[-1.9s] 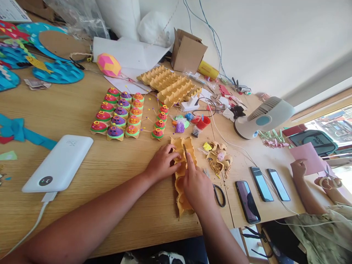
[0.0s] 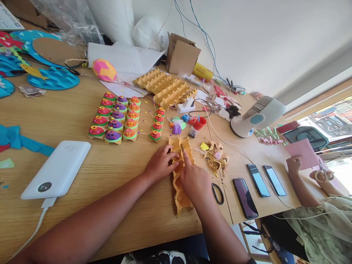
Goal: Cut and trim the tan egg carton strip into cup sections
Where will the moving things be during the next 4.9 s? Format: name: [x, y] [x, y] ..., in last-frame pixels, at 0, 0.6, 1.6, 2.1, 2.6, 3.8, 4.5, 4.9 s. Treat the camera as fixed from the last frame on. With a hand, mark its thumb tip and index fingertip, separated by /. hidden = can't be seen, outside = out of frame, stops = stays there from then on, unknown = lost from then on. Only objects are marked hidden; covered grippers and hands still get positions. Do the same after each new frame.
slim craft knife: [183, 153] [183, 154] [183, 154] [183, 154] [183, 154] [181, 152] [181, 145] [180, 141]
right hand: [185, 169]/[186, 152] [186, 167]/[186, 152] [186, 170]/[187, 154] [186, 169]/[187, 154] [187, 171]/[187, 155] [185, 163]/[185, 150] [185, 159]/[186, 145] [182, 154]/[184, 142]

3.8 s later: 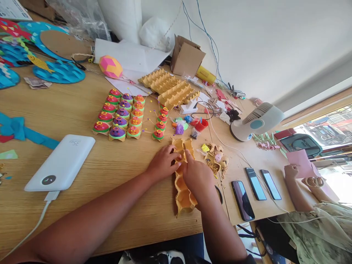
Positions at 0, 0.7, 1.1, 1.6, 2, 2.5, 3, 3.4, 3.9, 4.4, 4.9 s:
slim craft knife: [184, 152] [184, 145] [184, 142] [184, 140] [183, 141] [183, 140] [193, 160] [189, 158] [188, 158] [188, 159] [186, 153]
right hand: [187, 163]/[188, 150] [188, 159]/[188, 145] [185, 154]/[187, 142] [185, 152]/[186, 141] [184, 152]/[186, 141] [185, 153]/[185, 141] [194, 169]/[194, 154] [192, 170]/[191, 155] [192, 172]/[190, 157] [191, 172]/[191, 157] [188, 168]/[189, 153]

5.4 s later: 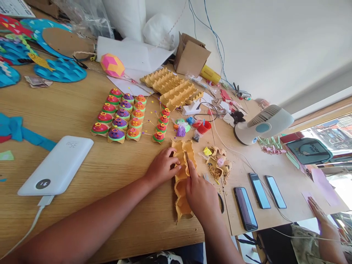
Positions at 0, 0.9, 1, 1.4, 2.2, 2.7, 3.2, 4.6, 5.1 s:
slim craft knife: [187, 159] [186, 158] [185, 155] [186, 156] [187, 160] [187, 160] [186, 159] [187, 159] [191, 171]
right hand: [189, 178]/[190, 161] [188, 174]/[189, 158] [187, 171]/[189, 155] [188, 172]/[189, 157] [189, 176]/[190, 159] [190, 178]/[190, 162] [188, 176]/[189, 160] [188, 176]/[189, 160] [194, 188]/[194, 169]

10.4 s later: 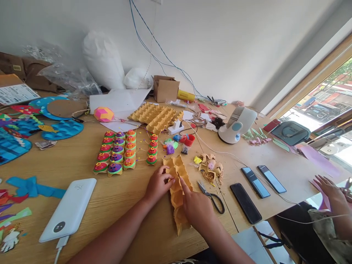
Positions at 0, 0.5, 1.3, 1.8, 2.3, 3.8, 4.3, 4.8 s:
slim craft knife: [179, 178] [180, 182] [179, 176] [180, 179] [178, 170] stops
right hand: [186, 196]/[182, 178] [187, 201]/[182, 181] [184, 192]/[181, 176] [186, 194]/[183, 178] [182, 184]/[180, 168] [178, 182]/[178, 168] [180, 183]/[178, 168] [180, 185]/[179, 169]

